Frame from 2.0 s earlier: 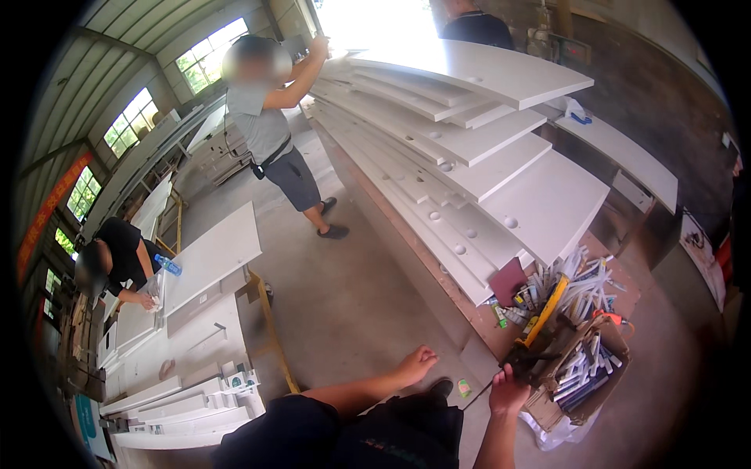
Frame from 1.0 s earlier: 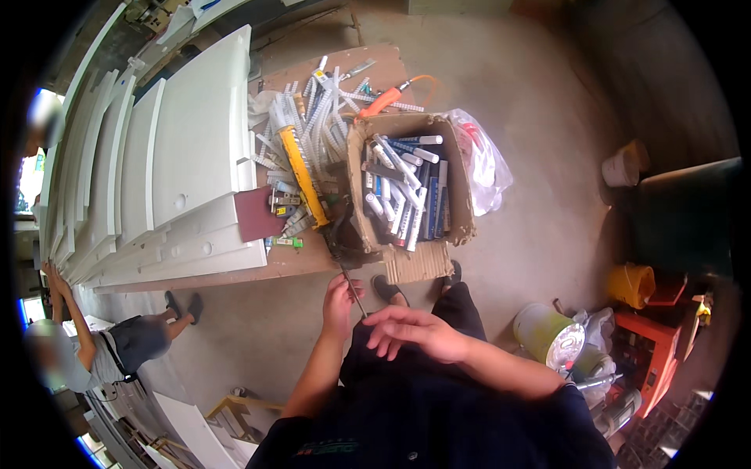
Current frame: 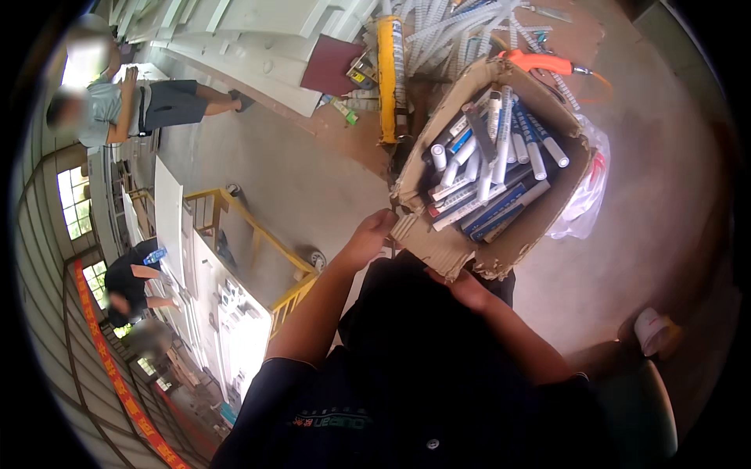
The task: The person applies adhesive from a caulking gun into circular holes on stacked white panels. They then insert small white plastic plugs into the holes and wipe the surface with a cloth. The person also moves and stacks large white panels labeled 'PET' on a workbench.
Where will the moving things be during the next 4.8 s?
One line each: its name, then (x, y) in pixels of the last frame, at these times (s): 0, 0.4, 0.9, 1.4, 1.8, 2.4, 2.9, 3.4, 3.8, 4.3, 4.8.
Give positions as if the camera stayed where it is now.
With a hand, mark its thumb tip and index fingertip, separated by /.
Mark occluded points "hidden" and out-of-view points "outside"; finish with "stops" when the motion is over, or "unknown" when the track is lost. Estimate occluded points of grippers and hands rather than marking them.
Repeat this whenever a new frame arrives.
yellow caulking gun: (392, 103) (402, 106) (403, 64) (400, 48) (412, 28) stops
handful of white plastic plugs: hidden hidden hidden hidden hidden hidden hidden (593, 175) (462, 339) (409, 385) (353, 382)
left hand: (390, 215)/(401, 224) (400, 214)/(403, 226) (380, 171)/(378, 175) (358, 147)/(354, 153) (336, 175)/(325, 158) (412, 351)/(416, 357) (417, 370)/(417, 371) (421, 349)/(421, 348) (431, 339)/(441, 330) (400, 372)/(415, 364) (343, 372)/(353, 363)
right hand: (433, 274)/(429, 261) (361, 262)/(358, 257) (385, 305)/(389, 289) (458, 278)/(462, 268) (518, 266)/(516, 261) (552, 178)/(555, 165) (542, 185)/(540, 181) (587, 173)/(588, 169) (459, 337)/(460, 332) (403, 391)/(403, 374) (350, 387)/(333, 374)

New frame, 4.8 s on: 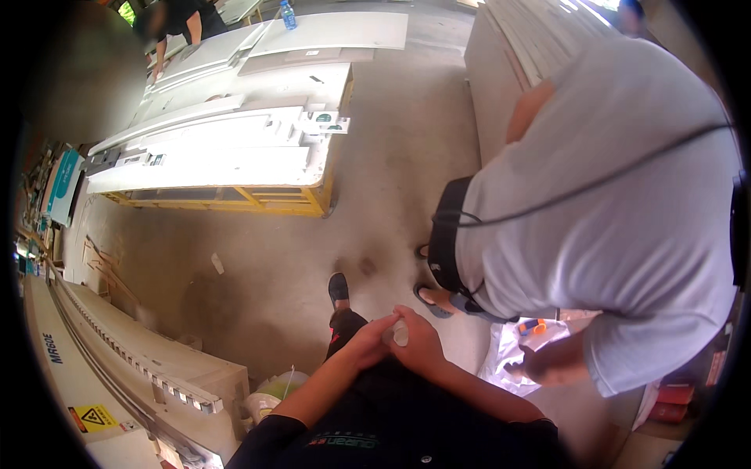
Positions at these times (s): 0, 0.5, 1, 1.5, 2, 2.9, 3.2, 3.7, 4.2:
handful of white plastic plugs: (398, 334) (345, 213) (398, 136) (455, 61) (472, 19) (484, 8) stops
white plastic plug: hidden hidden (430, 115) (498, 46) (513, 6) outside outside (558, 2) outside
left hand: (394, 315)/(409, 318) (345, 203)/(359, 211) (400, 126)/(412, 128) (451, 59)/(460, 57) (471, 19)/(478, 17) (487, 8)/(489, 11) stops
right hand: (393, 337)/(400, 308) (333, 205)/(348, 184) (414, 119)/(421, 118) (493, 50)/(492, 52) (513, 12)/(515, 13) outside outside (562, 6)/(564, 7) (555, 1)/(557, 3)

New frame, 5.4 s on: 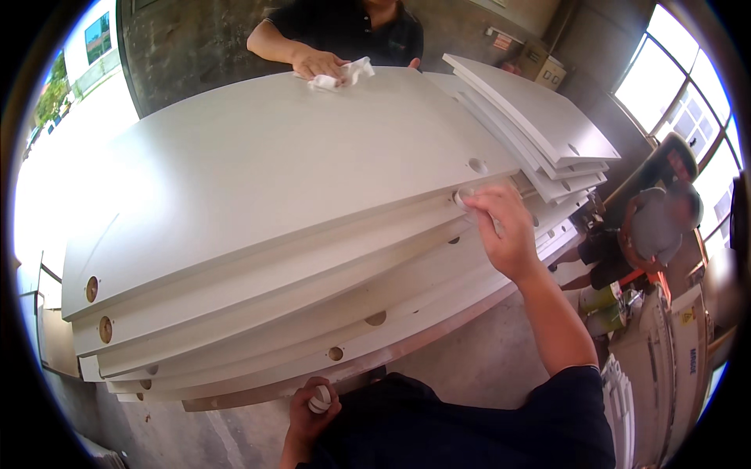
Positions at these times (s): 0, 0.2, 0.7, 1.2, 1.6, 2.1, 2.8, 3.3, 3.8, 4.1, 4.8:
handful of white plastic plugs: (319, 400) (321, 398) (327, 398) (342, 399) (345, 401) (308, 418) (258, 464) (196, 461) (181, 454) (149, 431) (147, 427)
left hand: (336, 405)/(327, 386) (333, 400)/(324, 383) (324, 390)/(332, 385) (334, 391)/(347, 384) (337, 392)/(351, 387) (298, 409)/(306, 398) (243, 456)/(247, 443) (186, 450)/(191, 443) (173, 442)/(178, 436) (135, 415)/(141, 413) (133, 408)/(140, 414)
right hand: (485, 212)/(472, 203) (490, 217)/(471, 200) (494, 234)/(472, 197) (496, 235)/(466, 197) (478, 226)/(457, 202) (322, 421)/(299, 412) (102, 305)/(101, 302) (107, 320)/(101, 315) (134, 335)/(129, 332) (136, 431)/(122, 417) (102, 286)/(108, 280)

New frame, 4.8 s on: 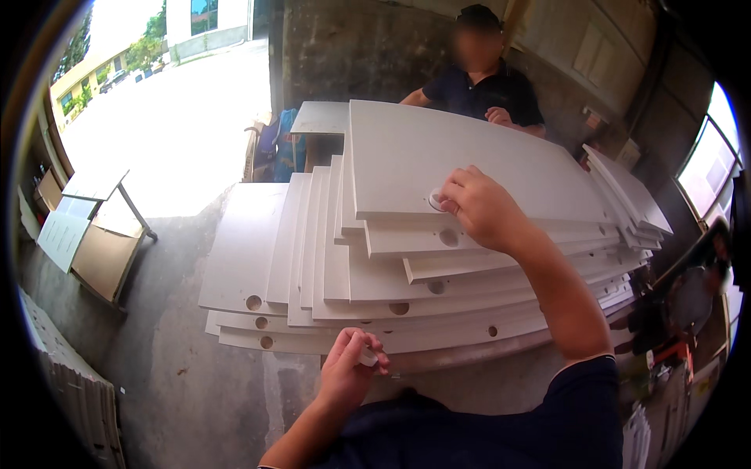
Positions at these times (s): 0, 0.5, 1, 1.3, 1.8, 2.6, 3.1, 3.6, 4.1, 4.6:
handful of white plastic plugs: (367, 356) (362, 356) (405, 363) (429, 366) (497, 377) (509, 394) (483, 404) (394, 426) hidden hidden
white plastic plug: (438, 199) (434, 201) (487, 174) (487, 174) (487, 174) hidden hidden hidden hidden hidden
white plastic plug: hidden hidden hidden hidden hidden (545, 383) (494, 406) (440, 421) (383, 430) (371, 424)
left hand: (355, 335)/(365, 342) (353, 339)/(362, 346) (380, 342)/(391, 346) (408, 352)/(419, 354) (474, 369)/(482, 366) (495, 378)/(502, 388) (475, 385)/(483, 395) (389, 411)/(403, 420) (374, 414)/(387, 427) (353, 404)/(367, 416)
right hand: (448, 203)/(452, 202) (461, 223)/(439, 215) (406, 373)/(401, 360) (431, 376)/(432, 362) (497, 385)/(501, 369) (539, 392)/(543, 380) (487, 413)/(491, 401) (399, 434)/(401, 424) (387, 438)/(393, 432) (373, 433)/(379, 425)

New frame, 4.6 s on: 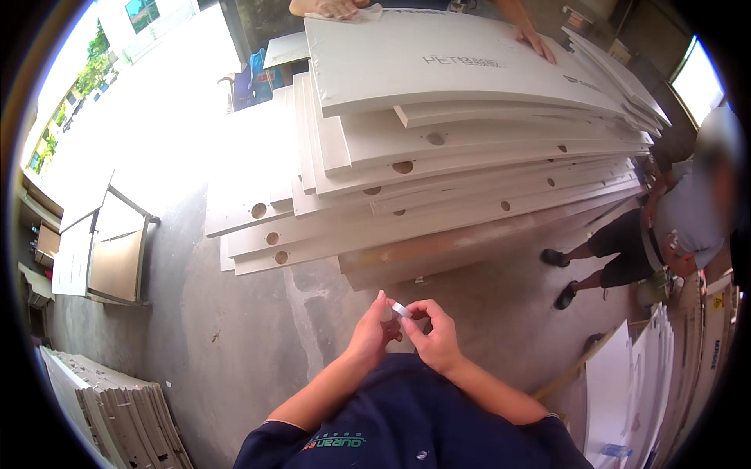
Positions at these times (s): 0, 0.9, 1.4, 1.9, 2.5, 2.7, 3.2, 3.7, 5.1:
white plastic plug: (401, 310) (462, 140) (468, 131) (468, 131) (468, 131) (468, 131) (468, 131) hidden hidden
large white PET panel: (481, 59) (481, 59) (481, 59) (481, 59) (481, 59) (481, 59) (481, 59) (477, 84) outside
left hand: (380, 295)/(396, 307) (399, 153)/(377, 133) (340, 244)/(337, 233) (366, 321)/(363, 313) (298, 372)/(295, 372) (314, 348)/(315, 350) (232, 212)/(254, 213) (266, 66)/(291, 97) outside
right hand: (406, 322)/(410, 312) (469, 150)/(466, 136) (499, 225)/(501, 214) (480, 310)/(484, 302) (457, 364)/(456, 362) (475, 330)/(473, 330) (631, 157)/(628, 155) (602, 96)/(598, 106) unknown

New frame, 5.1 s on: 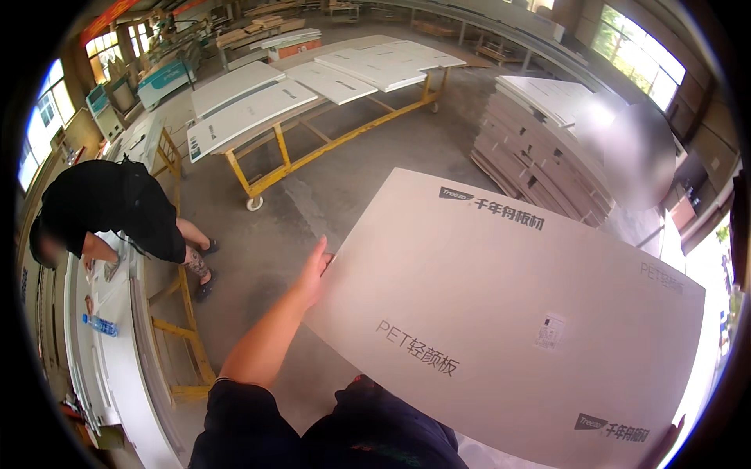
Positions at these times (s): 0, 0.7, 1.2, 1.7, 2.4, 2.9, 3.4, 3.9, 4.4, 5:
large white PET panel: (516, 322) (409, 147) (404, 90) (415, 57) (419, 39) (433, 33) (435, 31) (420, 24) (414, 29) (405, 43)
left hand: (325, 237)/(352, 259) (256, 174)/(278, 188) (285, 97)/(302, 109) (320, 57)/(332, 68) (350, 36)/(350, 50) (380, 15)/(379, 24) (373, 14)/(366, 16) outside/(375, 6) (378, 1)/(370, 6) (381, 26)/(371, 28)

